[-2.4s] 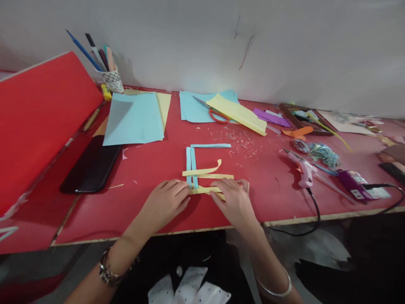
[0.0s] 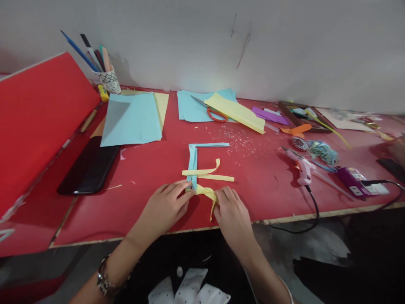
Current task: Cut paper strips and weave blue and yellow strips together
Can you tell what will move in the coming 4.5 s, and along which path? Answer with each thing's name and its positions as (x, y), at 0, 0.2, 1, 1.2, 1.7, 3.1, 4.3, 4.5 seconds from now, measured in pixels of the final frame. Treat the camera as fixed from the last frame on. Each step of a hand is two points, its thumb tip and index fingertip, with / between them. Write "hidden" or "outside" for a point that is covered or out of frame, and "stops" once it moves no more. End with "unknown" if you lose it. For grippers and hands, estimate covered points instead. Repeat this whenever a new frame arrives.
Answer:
curled yellow paper strip: (203, 171) (203, 171) (203, 171) (203, 171) (203, 171) (203, 171) (203, 179) (203, 180)
straight yellow paper strip: (216, 177) (216, 177) (216, 177) (216, 177) (209, 177) (208, 178) hidden hidden
left hand: (185, 198)/(194, 192) (185, 198)/(194, 193) (185, 198)/(194, 192) (183, 198)/(193, 193) (186, 198)/(192, 195) (187, 210)/(194, 196) (190, 207)/(194, 198) (190, 205)/(196, 195)
right hand: (222, 202)/(214, 205) (224, 201)/(211, 197) (220, 197)/(212, 198) (216, 189)/(215, 195) (211, 185)/(212, 192) (214, 189)/(214, 194) (206, 178)/(209, 187) (209, 178)/(213, 186)

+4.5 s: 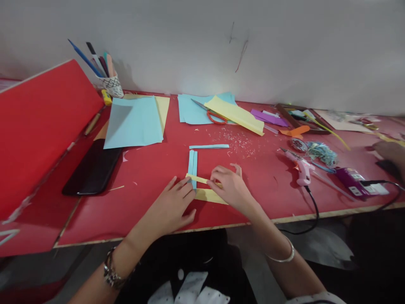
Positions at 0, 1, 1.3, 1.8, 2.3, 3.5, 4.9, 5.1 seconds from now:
right hand: (210, 179)/(213, 187) (206, 180)/(214, 189) (208, 180)/(215, 187) (210, 181)/(216, 188) (203, 181)/(207, 185) (199, 185)/(205, 190) (201, 183)/(208, 191) (199, 182)/(210, 190)

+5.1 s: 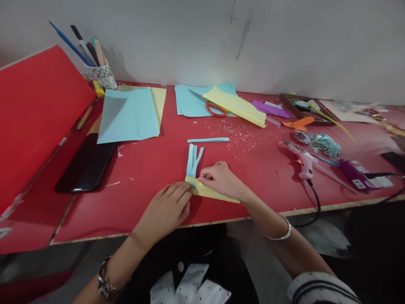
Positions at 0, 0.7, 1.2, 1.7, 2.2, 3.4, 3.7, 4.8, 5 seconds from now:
curled yellow paper strip: (197, 181) (198, 181) (198, 181) (204, 182) (211, 182) (210, 178) stops
left hand: (185, 200)/(192, 193) (186, 199)/(190, 194) (186, 199)/(190, 194) (185, 199)/(191, 193) (185, 198)/(190, 195) (187, 212)/(193, 195) stops
right hand: (198, 177)/(210, 185) (198, 179)/(206, 186) (199, 179)/(208, 185) (209, 181)/(215, 188) (235, 179)/(240, 187) (222, 187)/(224, 192) (225, 185)/(227, 190) (215, 198)/(209, 186) (216, 197)/(210, 186)

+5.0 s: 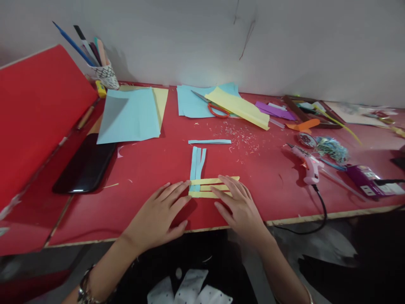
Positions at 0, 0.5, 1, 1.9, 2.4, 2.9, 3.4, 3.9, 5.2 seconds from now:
left hand: (186, 217)/(190, 200) (185, 220)/(192, 199) (208, 199)/(211, 172) (183, 215)/(192, 183) (182, 232)/(191, 197) (181, 233)/(191, 197) (181, 232)/(190, 195) (185, 233)/(195, 195) (186, 231)/(195, 195)
right hand: (217, 202)/(210, 189) (214, 199)/(214, 180) (212, 197)/(210, 180) (205, 206)/(199, 186) (206, 210)/(198, 191) (205, 211)/(200, 189) (199, 215)/(197, 188) (200, 215)/(197, 188) (195, 203)/(193, 180)

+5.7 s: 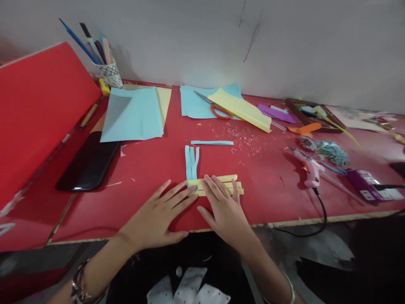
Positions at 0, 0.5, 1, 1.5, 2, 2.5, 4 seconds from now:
curled yellow paper strip: (213, 180) (214, 180) (212, 179) (213, 179) (213, 179) (208, 179) (195, 173)
left hand: (188, 232)/(197, 196) (189, 233)/(197, 191) (196, 202)/(194, 190) (200, 193)/(196, 185) (196, 190)/(195, 183) (199, 184)/(192, 181) (186, 179)/(183, 181)
right hand: (200, 204)/(200, 181) (201, 203)/(200, 181) (220, 186)/(217, 171) (230, 174)/(227, 184) (229, 169)/(232, 184) (214, 172)/(219, 186) (237, 184)/(232, 187)

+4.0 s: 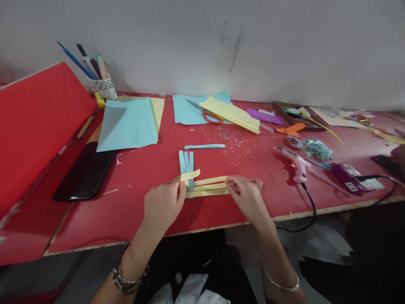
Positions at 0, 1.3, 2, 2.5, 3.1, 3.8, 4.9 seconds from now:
curled yellow paper strip: (189, 176) (193, 183) (193, 178) (194, 181) (193, 177) stops
straight yellow paper strip: (211, 181) (214, 180) (214, 180) (215, 180) (208, 182) (203, 176) hidden
left hand: (180, 182)/(179, 185) (180, 184)/(181, 175) (181, 183)/(180, 181) (182, 182)/(181, 180) (182, 180)/(182, 177) (183, 179)/(179, 184) (195, 186)/(184, 188)
right hand: (230, 184)/(225, 187) (231, 188)/(228, 189) (234, 187)/(229, 188) (235, 185)/(231, 188) (218, 176)/(214, 176) (206, 169)/(201, 170) (201, 169)/(196, 169)

